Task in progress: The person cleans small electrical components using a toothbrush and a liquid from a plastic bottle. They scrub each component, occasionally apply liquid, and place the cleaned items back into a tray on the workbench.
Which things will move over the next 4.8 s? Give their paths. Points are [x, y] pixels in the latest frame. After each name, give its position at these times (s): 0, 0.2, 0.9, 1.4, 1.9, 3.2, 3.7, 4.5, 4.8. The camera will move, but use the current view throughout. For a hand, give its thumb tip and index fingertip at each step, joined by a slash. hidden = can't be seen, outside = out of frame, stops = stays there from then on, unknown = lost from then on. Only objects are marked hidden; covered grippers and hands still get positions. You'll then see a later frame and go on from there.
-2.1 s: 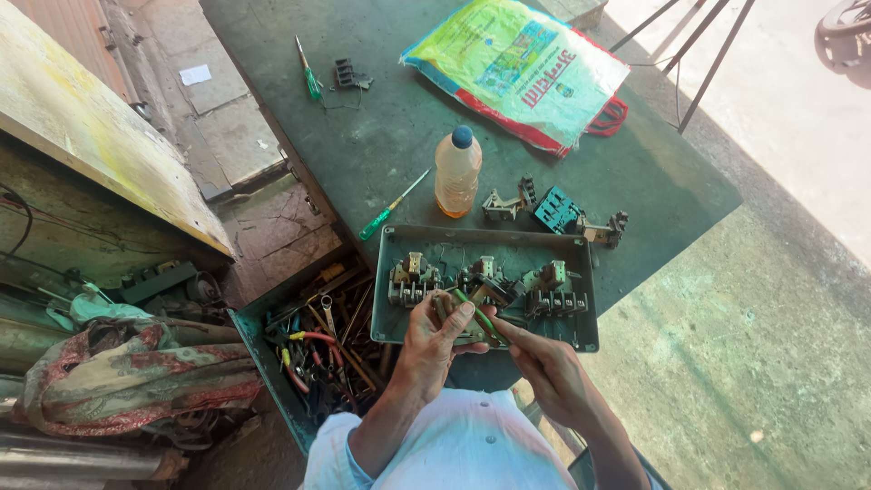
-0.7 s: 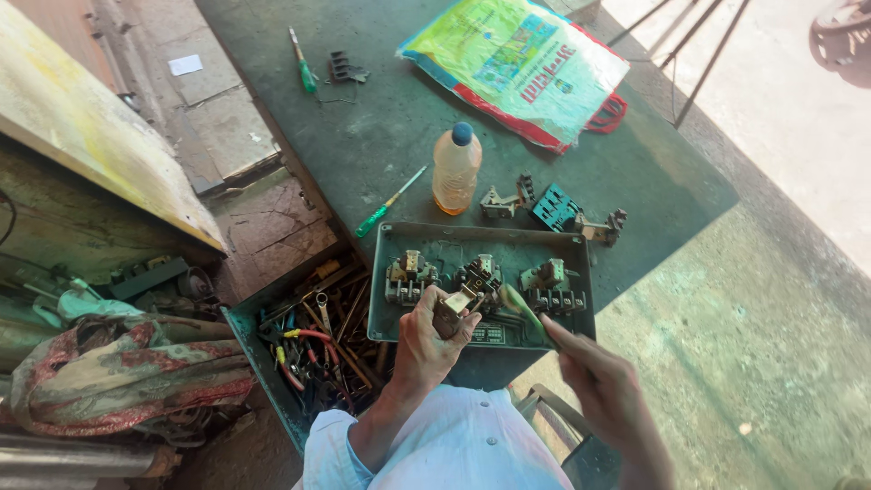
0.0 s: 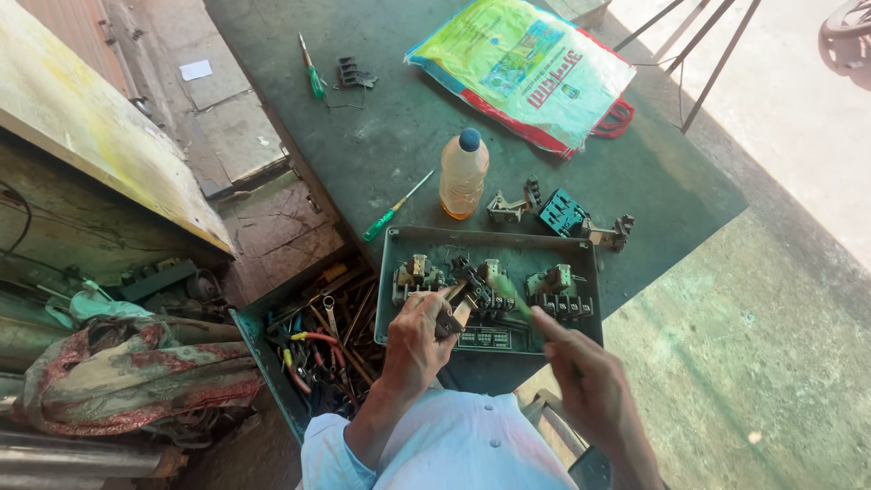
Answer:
green toothbrush: [525, 310] [501, 326] [539, 306] [513, 295] [584, 285] [773, 394] [767, 401] [513, 348] [488, 361]
metal and black plastic contactor part: [457, 299] [447, 286] [447, 282] [464, 288] [461, 288] [465, 288] [471, 297] [485, 304] [458, 315]
left hand: [461, 329]/[449, 301] [458, 308]/[438, 289] [468, 305]/[438, 298] [486, 313]/[451, 302] [484, 310]/[450, 301] [481, 313]/[459, 304] [488, 321]/[460, 313] [474, 310]/[479, 291] [440, 320]/[448, 301]
right hand: [542, 349]/[529, 311] [528, 360]/[511, 316] [508, 335]/[513, 319] [492, 322]/[497, 316] [547, 318]/[543, 313] [717, 402]/[704, 398] [714, 385]/[707, 398] [538, 387]/[527, 346] [514, 390]/[492, 347]

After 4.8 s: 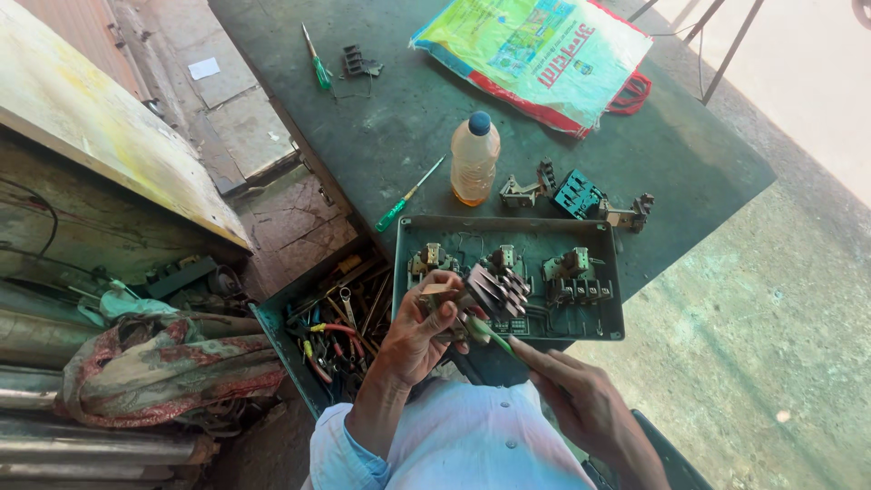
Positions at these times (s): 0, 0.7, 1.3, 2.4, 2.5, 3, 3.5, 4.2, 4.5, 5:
green toothbrush: [501, 343] [541, 312] [484, 286] [516, 290] [509, 290] [488, 275] [537, 296] [514, 309] [553, 302] [508, 300]
metal and black plastic contactor part: [468, 298] [440, 274] [448, 278] [442, 291] [442, 293] [450, 292] [460, 292] [459, 292] [464, 299] [451, 284]
left hand: [450, 304]/[458, 284] [412, 275]/[436, 268] [426, 284]/[449, 288] [418, 290]/[442, 297] [421, 291]/[445, 298] [431, 292]/[456, 296] [432, 303]/[453, 291] [451, 312]/[451, 291] [471, 322]/[452, 295] [469, 307]/[451, 279]
right hand: [528, 371]/[505, 330] [567, 354]/[554, 311] [547, 330]/[509, 292] [557, 316]/[522, 284] [547, 313]/[521, 284] [537, 313]/[521, 286] [549, 328]/[539, 292] [551, 347]/[537, 315] [571, 335]/[558, 302] [542, 340]/[530, 299]

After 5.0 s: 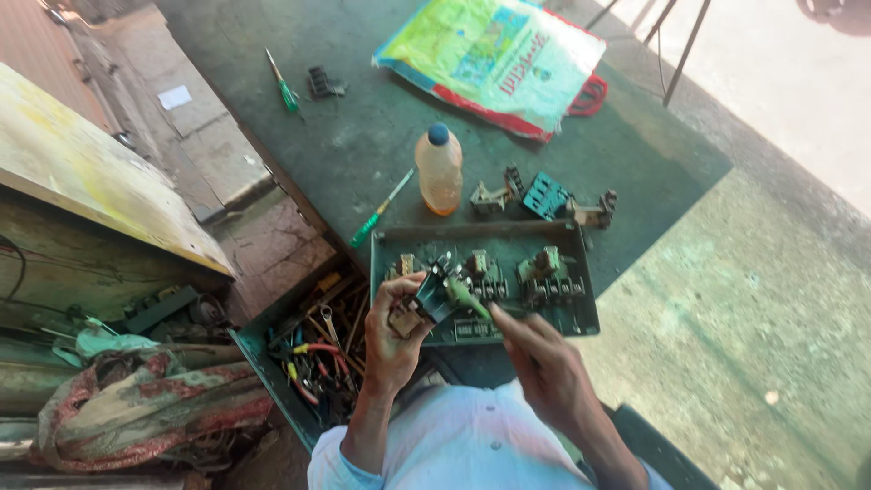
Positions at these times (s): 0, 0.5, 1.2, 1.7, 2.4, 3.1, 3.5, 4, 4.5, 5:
green toothbrush: [480, 310] [506, 312] [495, 318] [498, 323] [483, 348] [472, 303] [483, 325] [498, 313] [468, 315] [456, 322]
metal and black plastic contactor part: [425, 298] [443, 300] [449, 304] [455, 298] [446, 296] [449, 300] [441, 292] [440, 281] [434, 270] [440, 271]
left hand: [444, 320]/[424, 293] [451, 318]/[434, 296] [461, 317]/[448, 285] [466, 316]/[453, 282] [465, 305]/[442, 280] [464, 313]/[441, 286] [443, 290]/[445, 276] [438, 281]/[439, 271] [429, 281]/[437, 273] [416, 277]/[443, 271]
right hand: [515, 347]/[501, 308] [528, 345]/[510, 308] [524, 364]/[504, 324] [529, 365]/[514, 327] [508, 367]/[487, 328] [504, 357]/[489, 319] [513, 360]/[491, 320] [522, 347]/[503, 308] [515, 361]/[495, 328] [486, 356]/[466, 319]

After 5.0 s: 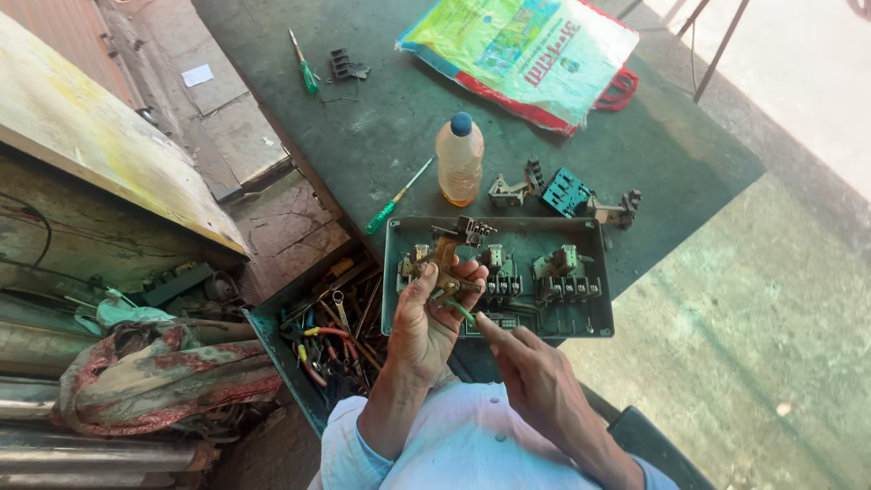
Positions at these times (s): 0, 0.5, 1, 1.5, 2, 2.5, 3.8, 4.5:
green toothbrush: [467, 314] [452, 321] [445, 306] [448, 307] [446, 317] [454, 311] [477, 341] [447, 326]
metal and black plastic contactor part: [452, 261] [438, 258] [437, 256] [451, 257] [454, 261] [446, 261] [447, 273] [391, 274]
left hand: [427, 267]/[455, 262] [412, 267]/[438, 253] [408, 266]/[436, 255] [414, 266]/[444, 257] [405, 262]/[445, 253] [398, 258]/[434, 248] [401, 266]/[434, 251] [378, 279]/[401, 251]
right hand: [496, 349]/[477, 311] [480, 357]/[462, 318] [497, 363]/[465, 306] [475, 362]/[460, 317] [476, 360]/[459, 319] [500, 370]/[465, 312] [520, 390]/[499, 343] [486, 369]/[467, 328]

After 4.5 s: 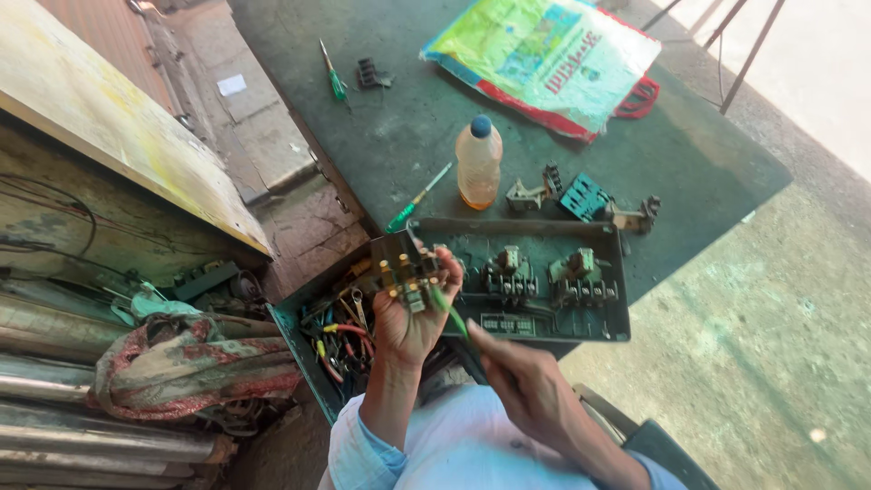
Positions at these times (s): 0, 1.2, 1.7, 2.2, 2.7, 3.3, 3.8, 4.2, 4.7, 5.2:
green toothbrush: [459, 324] [463, 290] [460, 324] [469, 304] [478, 344] [471, 351] [472, 329] [470, 336] [518, 305] [483, 297]
metal and black plastic contactor part: [407, 271] [454, 271] [445, 271] [468, 286] [470, 303] [457, 308] [459, 305] [462, 304] [466, 289] [459, 295]
left hand: [394, 276]/[417, 250] [412, 260]/[434, 254] [408, 259]/[431, 255] [418, 277]/[436, 273] [424, 291]/[446, 287] [429, 297]/[443, 293] [427, 305]/[451, 300] [423, 299]/[443, 289] [466, 301]/[452, 283] [439, 292]/[453, 294]
right hand: [496, 368]/[479, 327] [480, 332]/[473, 292] [482, 359]/[465, 309] [485, 348]/[479, 311] [497, 375]/[480, 329] [509, 394]/[487, 346] [516, 386]/[498, 347] [512, 387]/[492, 352] [536, 341]/[523, 300] [538, 344]/[506, 302]

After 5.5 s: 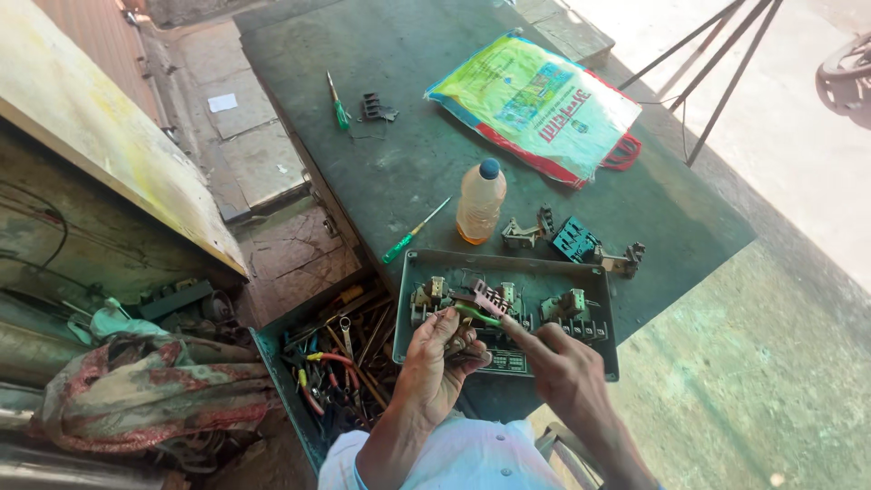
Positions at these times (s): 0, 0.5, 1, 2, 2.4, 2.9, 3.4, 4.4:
green toothbrush: [486, 318] [536, 324] [486, 316] [501, 310] [499, 316] [536, 326] [494, 313] [487, 295]
metal and black plastic contactor part: [470, 317] [447, 317] [452, 328] [459, 315] [457, 316] [462, 315] [472, 308] [472, 295]
left hand: [449, 312]/[462, 313] [429, 312]/[446, 315] [437, 316]/[449, 314] [466, 331]/[452, 292] [469, 336]/[458, 302] [467, 334]/[457, 301] [468, 326]/[467, 296] [465, 316]/[464, 279]
right hand: [541, 363]/[516, 334] [554, 353]/[541, 316] [528, 367]/[514, 329] [535, 370]/[528, 331] [534, 376]/[528, 334] [556, 379]/[549, 337] [528, 380]/[521, 327] [517, 363]/[509, 316]

